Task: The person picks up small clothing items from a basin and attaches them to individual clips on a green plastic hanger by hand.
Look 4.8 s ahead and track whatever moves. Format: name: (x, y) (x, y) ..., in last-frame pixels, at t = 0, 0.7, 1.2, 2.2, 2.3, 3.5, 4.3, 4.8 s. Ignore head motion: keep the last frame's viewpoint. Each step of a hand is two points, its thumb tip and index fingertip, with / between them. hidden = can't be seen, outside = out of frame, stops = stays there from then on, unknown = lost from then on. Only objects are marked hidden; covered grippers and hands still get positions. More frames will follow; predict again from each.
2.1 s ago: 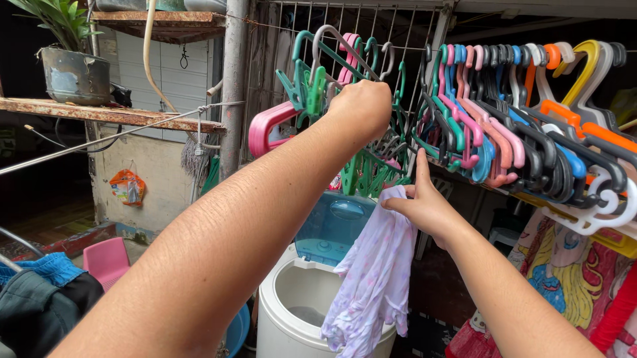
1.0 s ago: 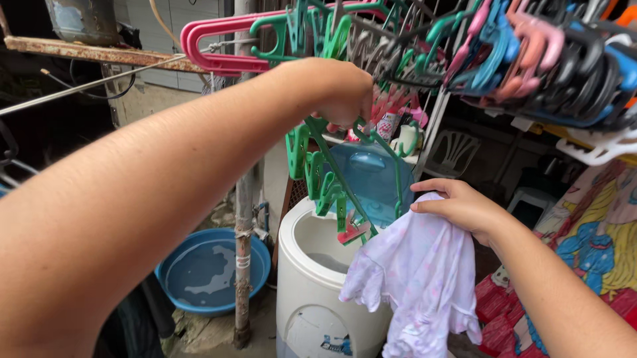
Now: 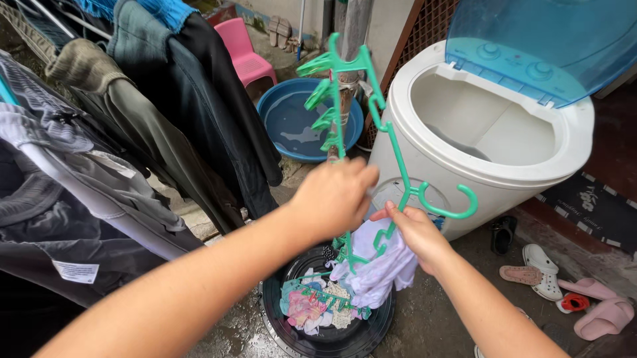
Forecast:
green plastic clip hanger: (363, 154) (308, 251) (319, 261) (305, 273) stops
lavender dotted garment: (378, 264) (309, 301) (318, 303) (314, 291) (313, 292) (304, 309) (298, 320) (299, 321)
left hand: (360, 200)/(362, 185) (300, 270)/(293, 267) (289, 264)/(289, 263) (290, 287)/(285, 277) (291, 286)/(287, 280) (287, 312)/(292, 310) (276, 290)/(267, 284) (271, 282)/(263, 280)
right hand: (388, 203)/(373, 218) (336, 302)/(328, 284) (335, 302)/(317, 291) (342, 294)/(339, 289) (341, 293)/(336, 288) (320, 321)/(313, 324) (307, 319)/(309, 316) (306, 315)/(310, 317)

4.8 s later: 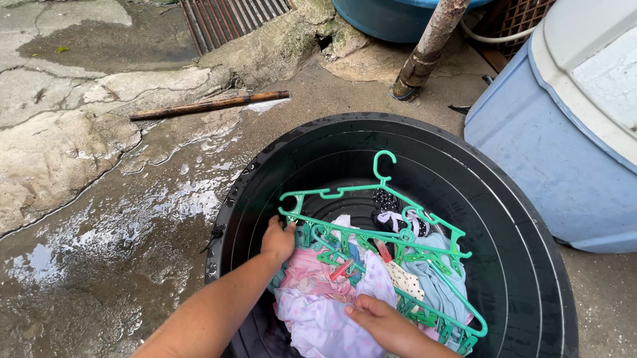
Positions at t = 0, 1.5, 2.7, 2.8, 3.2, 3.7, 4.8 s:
green plastic clip hanger: (375, 217) (388, 244) (483, 20) (468, 19) (397, 149) (401, 169) (420, 180)
teal clip hanger with clothes: (393, 271) (393, 271) (393, 271) (393, 271) (396, 276) (406, 277) (511, 169)
lavender dotted garment: (328, 318) (323, 310) (348, 214) (349, 192) (330, 216) (326, 206) (326, 206)
light pink garment: hidden hidden hidden hidden (445, 340) (445, 340) (496, 267)
light blue garment: (440, 278) (440, 278) (440, 278) (440, 278) (440, 278) (440, 278) (601, 246)
left hand: (293, 225)/(279, 217) (332, 233)/(336, 244) (313, 66)/(327, 77) (309, 67)/(321, 78) (305, 157)/(313, 161) (419, 207)/(413, 189) (443, 131)/(421, 149)
right hand: (349, 314)/(354, 321) (339, 289)/(323, 280) (391, 190)/(384, 188) (407, 180)/(395, 169) (431, 285)/(440, 266) (448, 287)/(442, 279) (504, 272)/(506, 240)

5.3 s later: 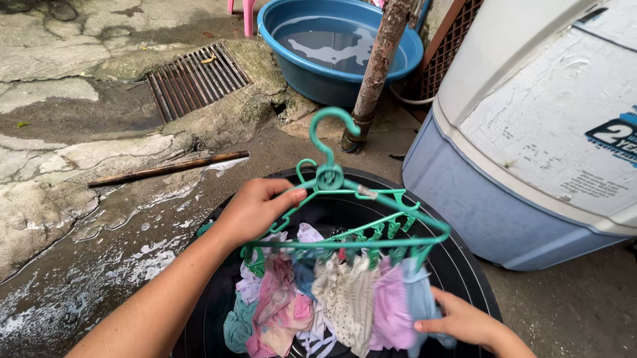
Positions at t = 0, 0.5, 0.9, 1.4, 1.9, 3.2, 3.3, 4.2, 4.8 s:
green plastic clip hanger: (333, 217) (333, 217) (333, 217) (333, 217) (333, 217) (350, 224) (355, 222) (361, 222) (340, 235)
teal clip hanger with clothes: (333, 219) (323, 235) (312, 266) (321, 273) (311, 282) (340, 307) (340, 307) (340, 307) (322, 330)
light pink garment: (390, 303) (375, 291) (366, 312) (375, 329) (449, 298) (405, 286) (410, 284) (433, 263) (401, 307)
light blue garment: (423, 303) (398, 311) (403, 311) (402, 298) (391, 288) (405, 305) (405, 305) (405, 305) (386, 319)
left hand: (301, 194)/(292, 206) (290, 217)/(288, 233) (285, 247)/(276, 255) (374, 307)/(368, 303) (377, 312)/(367, 303) (417, 254)/(406, 245) (421, 248)/(409, 244) (418, 246)/(402, 241) (313, 314)/(314, 307)
right hand: (418, 322)/(417, 294) (389, 279)/(405, 268) (371, 307)/(365, 304) (383, 333)/(375, 325) (498, 281)/(488, 267) (404, 294)/(399, 293) (411, 285)/(406, 285) (438, 259)/(428, 254) (395, 331)/(378, 308)

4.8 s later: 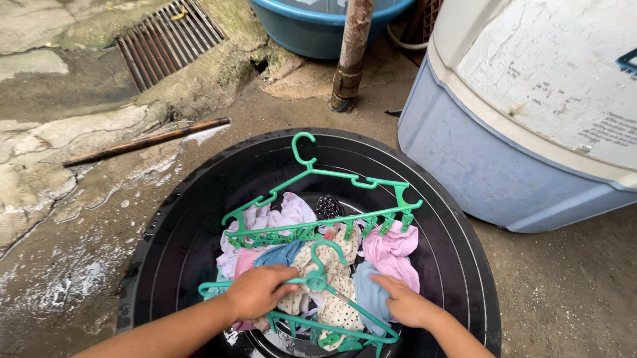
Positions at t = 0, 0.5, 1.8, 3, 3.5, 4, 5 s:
green plastic clip hanger: (318, 204) (318, 204) (318, 204) (318, 204) (318, 204) (324, 215) (324, 216)
teal clip hanger with clothes: (304, 308) (310, 202) (284, 160) (280, 299) (341, 241) stops
light blue garment: (371, 295) (389, 280) (442, 279) (413, 330) (397, 297) (382, 284) (368, 285)
left hand: (295, 292)/(298, 283) (288, 167)/(294, 156) (242, 111)/(251, 131) (376, 338)/(374, 326) (389, 271)/(383, 267) (394, 254)/(385, 241) (389, 244)/(382, 239)
right hand: (388, 301)/(371, 278) (411, 262)/(400, 239) (491, 222)/(472, 195) (457, 335)/(464, 328) (394, 270)/(390, 270) (404, 278)/(396, 273) (395, 274)/(386, 263)

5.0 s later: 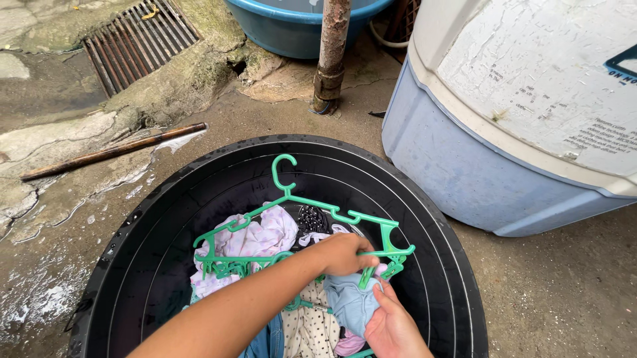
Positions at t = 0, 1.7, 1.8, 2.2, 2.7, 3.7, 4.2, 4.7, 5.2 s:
green plastic clip hanger: (299, 234) (288, 97) (280, 44) (254, 102) (273, 167) (255, 195) stops
teal clip hanger with clothes: (299, 308) hidden hidden outside outside (304, 306) (304, 306) (300, 310) (285, 312)
lavender dotted garment: (247, 244) (172, 262) (152, 254) (159, 276) (200, 264) stops
light pink garment: (350, 341) (429, 207) (441, 169) (341, 235) (373, 198) (344, 210) stops
light blue garment: (350, 301) (359, 260) (355, 208) (294, 210) (328, 248) (283, 245) stops
black polka-dot garment: (313, 222) (313, 222) (313, 222) (313, 222) (313, 222) (317, 238) (280, 224) (351, 246) (177, 232)
left hand: (371, 257)/(364, 251) (171, 94)/(151, 109) (143, 55)/(124, 78) (171, 114)/(151, 135) (213, 172)/(195, 185) (277, 230)/(277, 216) (247, 197)/(285, 201) (278, 264)/(270, 246) (112, 213)/(132, 205)

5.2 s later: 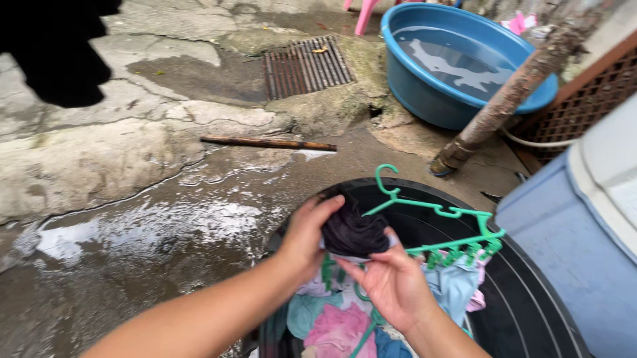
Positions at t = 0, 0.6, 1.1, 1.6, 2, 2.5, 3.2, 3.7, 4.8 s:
black polka-dot garment: (353, 232) (218, 224) (211, 241) (217, 244) (314, 235) (392, 288) (432, 286) (443, 245) (473, 301)
left hand: (337, 199)/(341, 198) (211, 205)/(221, 201) (254, 242)/(261, 246) (251, 206)/(263, 226) (295, 185)/(287, 187) (422, 236)/(413, 230) (339, 283)/(337, 255) (354, 231)/(370, 208) (377, 288)/(376, 277)
right hand: (376, 252)/(364, 223) (221, 215)/(221, 204) (204, 316)/(204, 310) (252, 249)/(247, 249) (363, 265)/(360, 254) (431, 298)/(426, 253) (493, 342)/(476, 309) (513, 329)/(502, 287) (529, 348)/(521, 331)

